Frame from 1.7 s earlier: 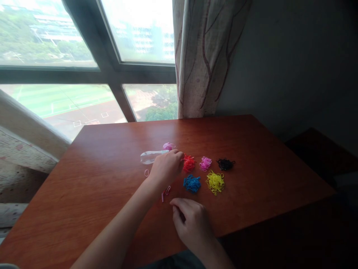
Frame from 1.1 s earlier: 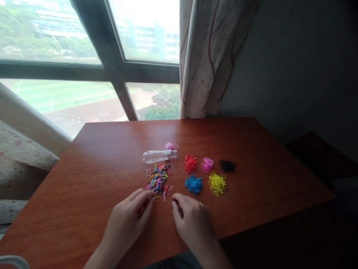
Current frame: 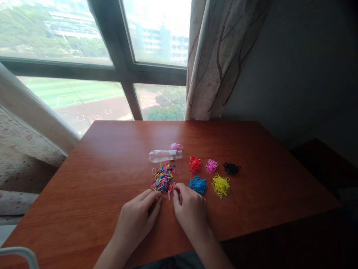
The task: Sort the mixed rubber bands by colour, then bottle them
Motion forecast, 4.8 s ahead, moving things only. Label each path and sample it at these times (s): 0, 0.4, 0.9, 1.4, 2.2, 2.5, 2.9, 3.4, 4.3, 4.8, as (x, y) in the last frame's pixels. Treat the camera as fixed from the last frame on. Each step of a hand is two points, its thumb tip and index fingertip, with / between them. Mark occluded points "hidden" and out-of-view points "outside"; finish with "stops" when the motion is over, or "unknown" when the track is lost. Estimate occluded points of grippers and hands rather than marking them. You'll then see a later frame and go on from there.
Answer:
light pink rubber band: (175, 186) (175, 186) (210, 167) (212, 167) hidden hidden hidden hidden hidden hidden
yellow rubber band: (163, 197) (163, 197) (163, 197) (163, 197) (163, 197) (164, 196) (175, 190) (222, 181) hidden hidden
left hand: (159, 200)/(162, 199) (158, 199)/(162, 198) (158, 199)/(162, 199) (159, 199)/(162, 199) (158, 199)/(161, 197) (157, 199)/(158, 199) (168, 192)/(170, 192) (219, 181)/(220, 180) (151, 181)/(152, 178) (157, 189)/(159, 186)
right hand: (178, 192)/(174, 192) (180, 192)/(175, 194) (213, 166)/(210, 167) (216, 167)/(213, 167) (181, 203)/(176, 208) (180, 203)/(176, 206) (180, 203)/(176, 206) (182, 209)/(176, 207) (181, 200)/(175, 197) (178, 195)/(173, 189)

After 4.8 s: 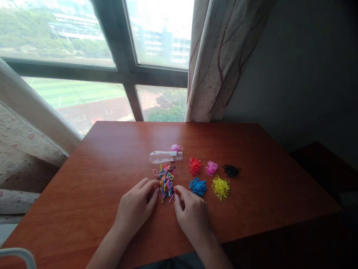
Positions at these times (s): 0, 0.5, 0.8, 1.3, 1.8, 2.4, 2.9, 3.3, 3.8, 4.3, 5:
black rubber band: hidden hidden (173, 190) (236, 172) (237, 167) hidden hidden hidden hidden hidden hidden
pink rubber band: (171, 199) (171, 199) (171, 199) (171, 199) (171, 199) (171, 199) (171, 199) (171, 199) (173, 201) (172, 196) (209, 166)
left hand: (158, 190)/(160, 187) (157, 195)/(160, 193) (156, 195)/(160, 193) (156, 195)/(160, 194) (157, 195)/(160, 194) (157, 197)/(160, 195) (160, 201)/(163, 200) (168, 203)/(168, 201) (166, 203)/(169, 201) (164, 201)/(166, 197) (201, 165)/(200, 167)
right hand: (179, 196)/(173, 190) (175, 191)/(171, 194) (177, 192)/(174, 195) (239, 172)/(238, 173) (241, 165)/(239, 165) (197, 197)/(191, 197) (181, 202)/(174, 204) (181, 202)/(175, 204) (181, 202)/(175, 204) (181, 202)/(176, 204) (181, 203)/(178, 208)

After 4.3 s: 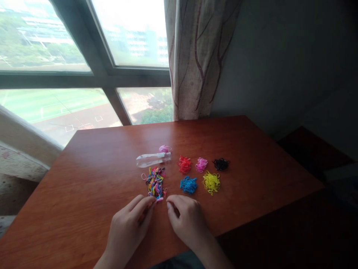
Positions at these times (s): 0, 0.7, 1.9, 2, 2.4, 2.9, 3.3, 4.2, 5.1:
pink rubber band: (159, 200) (196, 164) (197, 160) (197, 160) hidden hidden hidden hidden hidden
blue rubber band: hidden hidden hidden hidden hidden hidden (158, 199) (158, 200) (167, 198)
left hand: (153, 206)/(156, 202) (189, 164)/(189, 166) (193, 160)/(192, 156) (194, 161)/(192, 155) (191, 158)/(193, 161) (151, 192)/(159, 191) (146, 205)/(154, 201) (147, 205)/(154, 201) (145, 203)/(151, 198)
right hand: (172, 204)/(167, 207) (172, 205)/(169, 210) (171, 205)/(167, 207) (171, 205)/(167, 207) (172, 205)/(167, 207) (169, 205)/(163, 202) (165, 198)/(161, 199) (164, 201)/(158, 196) (175, 201)/(171, 201)

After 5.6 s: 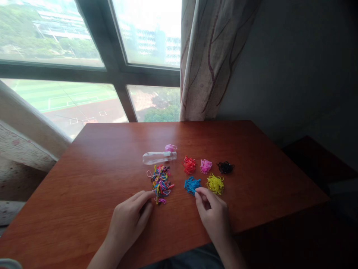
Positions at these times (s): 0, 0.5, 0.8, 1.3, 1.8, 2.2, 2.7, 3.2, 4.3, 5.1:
magenta rubber band: (162, 200) (162, 200) (162, 200) (162, 200) (161, 200) (161, 197) (199, 163) (206, 162) hidden hidden
black rubber band: hidden hidden hidden hidden (160, 203) (160, 201) hidden hidden (232, 166) hidden
left hand: (150, 201)/(156, 197) (150, 201)/(156, 196) (151, 201)/(157, 196) (152, 203)/(158, 199) (155, 204)/(160, 200) (154, 201)/(156, 200) (193, 163)/(194, 165) (202, 162)/(202, 160) (149, 194)/(151, 193) (151, 201)/(153, 200)
right hand: (198, 195)/(195, 193) (197, 191)/(194, 188) (179, 204)/(174, 203) (168, 206)/(166, 208) (168, 202)/(164, 205) (165, 205)/(163, 202) (167, 204)/(165, 206) (169, 205)/(166, 207) (236, 167)/(235, 167) (191, 194)/(186, 193)

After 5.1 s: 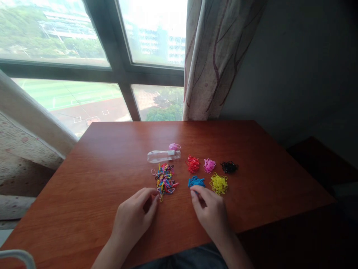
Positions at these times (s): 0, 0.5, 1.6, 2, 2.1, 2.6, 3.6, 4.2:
blue rubber band: hidden hidden (165, 198) (167, 196) (167, 196) (171, 193) hidden hidden
left hand: (156, 198)/(157, 197) (159, 201)/(160, 202) (158, 203)/(161, 200) (161, 199)/(164, 200) (162, 198)/(164, 200) (165, 196)/(167, 197) (168, 186)/(169, 186) (157, 202)/(159, 200)
right hand: (195, 192)/(190, 192) (181, 202)/(175, 203) (176, 196)/(172, 199) (179, 204)/(174, 207) (180, 205)/(175, 208) (179, 206)/(176, 210) (179, 205)/(175, 208) (174, 198)/(171, 195)

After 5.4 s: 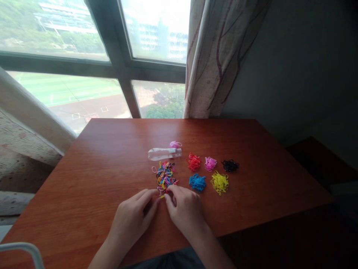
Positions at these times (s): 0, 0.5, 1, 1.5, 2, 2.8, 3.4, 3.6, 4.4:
red rubber band: (168, 191) (166, 191) (166, 190) (166, 188) (186, 179) (193, 165) hidden hidden hidden
right hand: (169, 195)/(168, 197) (170, 194)/(166, 196) (170, 192)/(167, 193) (173, 190)/(168, 192) (192, 181)/(189, 182) (197, 167)/(194, 166) (174, 200)/(168, 200) stops

